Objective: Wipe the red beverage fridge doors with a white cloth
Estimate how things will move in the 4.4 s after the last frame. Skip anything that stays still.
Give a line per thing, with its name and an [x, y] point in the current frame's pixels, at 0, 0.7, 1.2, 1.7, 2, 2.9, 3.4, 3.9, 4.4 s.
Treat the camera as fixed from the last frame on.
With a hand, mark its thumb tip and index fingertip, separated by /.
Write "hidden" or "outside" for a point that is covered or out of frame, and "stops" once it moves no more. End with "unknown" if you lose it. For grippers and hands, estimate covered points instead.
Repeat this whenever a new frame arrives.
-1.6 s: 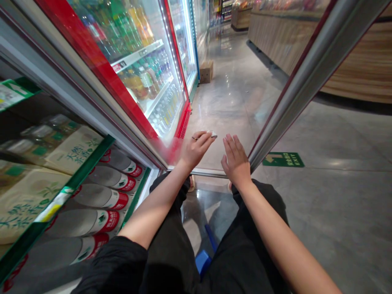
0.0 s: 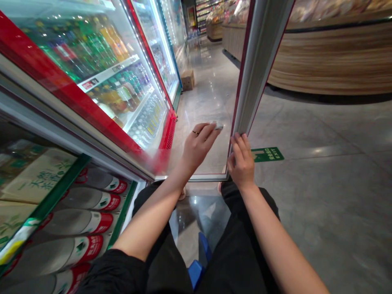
small white cloth: [218, 127] [229, 139] [227, 140] [225, 145] [220, 141] [197, 147] [185, 148] [168, 148] [162, 153]
left hand: [216, 136]/[220, 132] [223, 147]/[230, 141] [223, 146]/[229, 142] [223, 149]/[227, 146] [216, 146]/[220, 142] [194, 151]/[198, 148] [184, 151]/[186, 148] [167, 152]/[169, 149] [158, 155]/[161, 153]
right hand: [235, 154]/[233, 137] [244, 155]/[239, 138] [244, 159]/[240, 142] [237, 159]/[233, 142] [237, 159]/[231, 140] [218, 160]/[209, 142] [212, 159]/[204, 141] [193, 161]/[180, 145] [183, 161]/[170, 145]

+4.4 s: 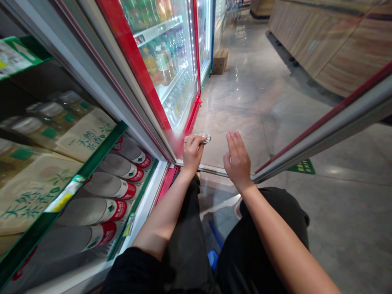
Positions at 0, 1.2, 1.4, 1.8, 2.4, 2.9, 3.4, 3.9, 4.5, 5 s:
small white cloth: [206, 139] [185, 133] [185, 136] [179, 134] [169, 134] [166, 138] [173, 142] [176, 142] [191, 142] [198, 141]
left hand: [202, 140]/[206, 138] [181, 137]/[184, 134] [181, 140]/[184, 138] [175, 138]/[177, 135] [167, 138]/[167, 135] [164, 141]/[165, 137] [170, 144]/[171, 142] [174, 143]/[174, 141] [188, 143]/[189, 142] [195, 142]/[196, 141]
right hand: [231, 153]/[228, 133] [208, 151]/[201, 134] [205, 150]/[199, 134] [203, 150]/[195, 133] [202, 150]/[194, 133] [202, 149]/[196, 133] [203, 150]/[195, 132] [207, 149]/[200, 132] [222, 151]/[215, 132] [236, 151]/[231, 132]

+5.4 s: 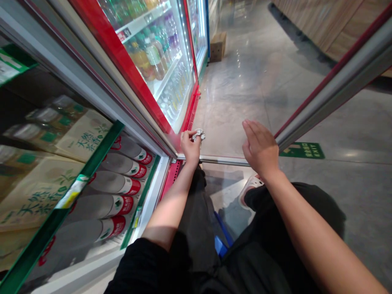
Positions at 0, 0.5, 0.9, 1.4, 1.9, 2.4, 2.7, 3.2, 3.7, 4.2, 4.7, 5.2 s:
small white cloth: [199, 135] [204, 134] [209, 133] [216, 133] [229, 131] [243, 134] [241, 130] [252, 129] [264, 133] [273, 133] [266, 137] [258, 139]
left hand: [196, 135]/[196, 134] [202, 136]/[203, 134] [206, 135]/[207, 132] [212, 135]/[215, 132] [225, 134]/[229, 132] [237, 137]/[245, 134] [236, 132]/[241, 128] [247, 131]/[251, 127] [258, 134]/[263, 131] [269, 135]/[274, 132] [263, 138]/[267, 136] [254, 141]/[259, 138]
right hand: [247, 141]/[241, 121] [254, 141]/[246, 122] [263, 140]/[258, 120] [277, 141]/[270, 119] [286, 141]/[278, 120] [292, 141]/[288, 118] [298, 141]/[295, 118] [304, 141]/[307, 119] [308, 141]/[312, 118] [308, 143]/[311, 120] [303, 142]/[304, 121] [304, 143]/[305, 121]

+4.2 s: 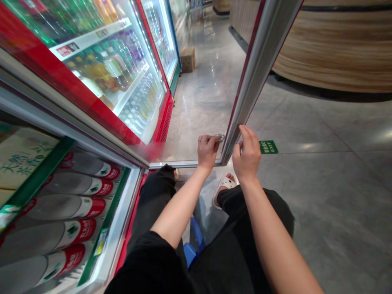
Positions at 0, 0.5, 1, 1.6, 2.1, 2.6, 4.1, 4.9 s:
small white cloth: [220, 137] [217, 141] [212, 143] [201, 139] [194, 142] [186, 144] [171, 143] [153, 147]
left hand: [218, 139]/[221, 136] [215, 142]/[218, 140] [210, 145]/[212, 142] [197, 142]/[200, 139] [191, 144]/[194, 142] [182, 147]/[185, 144] [168, 147]/[168, 143] [152, 147]/[151, 146]
right hand: [241, 144]/[238, 125] [238, 144]/[234, 126] [238, 144]/[234, 126] [229, 147]/[221, 130] [218, 149]/[207, 131] [208, 149]/[197, 130] [192, 147]/[178, 132] [184, 146]/[171, 129]

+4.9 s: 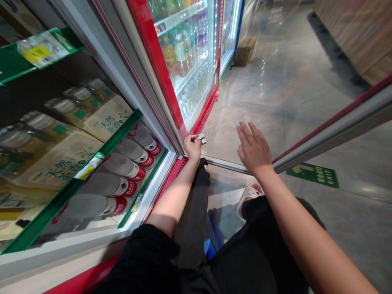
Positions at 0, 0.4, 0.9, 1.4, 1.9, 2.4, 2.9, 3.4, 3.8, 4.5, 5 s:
small white cloth: [201, 138] [196, 136] [190, 136] [188, 135] [178, 130] [179, 134] [181, 137] [183, 138] [185, 136] [194, 140] [199, 140]
left hand: [200, 137]/[200, 137] [195, 137]/[195, 136] [188, 136]/[189, 135] [185, 136]/[186, 134] [176, 132]/[177, 130] [178, 136]/[179, 134] [179, 139]/[180, 137] [181, 139]/[182, 138] [183, 137]/[183, 136] [193, 140]/[192, 139] [198, 141]/[197, 140]
right hand: [241, 147]/[235, 127] [240, 147]/[236, 126] [238, 147]/[236, 127] [232, 144]/[236, 123] [235, 146]/[236, 126] [236, 147]/[235, 124] [240, 145]/[235, 123] [241, 147]/[236, 125] [240, 147]/[234, 124] [248, 149]/[239, 128] [253, 152]/[243, 130]

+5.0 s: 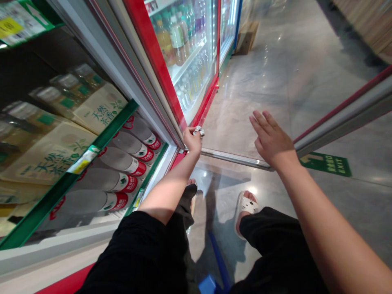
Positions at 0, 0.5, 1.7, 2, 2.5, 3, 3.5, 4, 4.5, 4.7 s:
small white cloth: [200, 131] [204, 129] [224, 135] [220, 138] [227, 138] [237, 140] [250, 142] [260, 145] [275, 153] [282, 150]
left hand: [198, 132]/[197, 131] [201, 130]/[200, 128] [221, 133]/[219, 132] [218, 135]/[216, 133] [224, 138]/[223, 136] [234, 139]/[232, 138] [246, 141]/[244, 140] [254, 144]/[253, 143] [269, 153]/[275, 151] [275, 150]/[281, 148]
right hand: [258, 138]/[247, 115] [257, 135]/[248, 112] [273, 140]/[266, 112] [286, 142]/[282, 112] [300, 145]/[289, 117] [309, 149]/[309, 119] [314, 151]/[311, 120] [322, 152]/[316, 122] [327, 152]/[313, 126] [330, 151]/[313, 127]

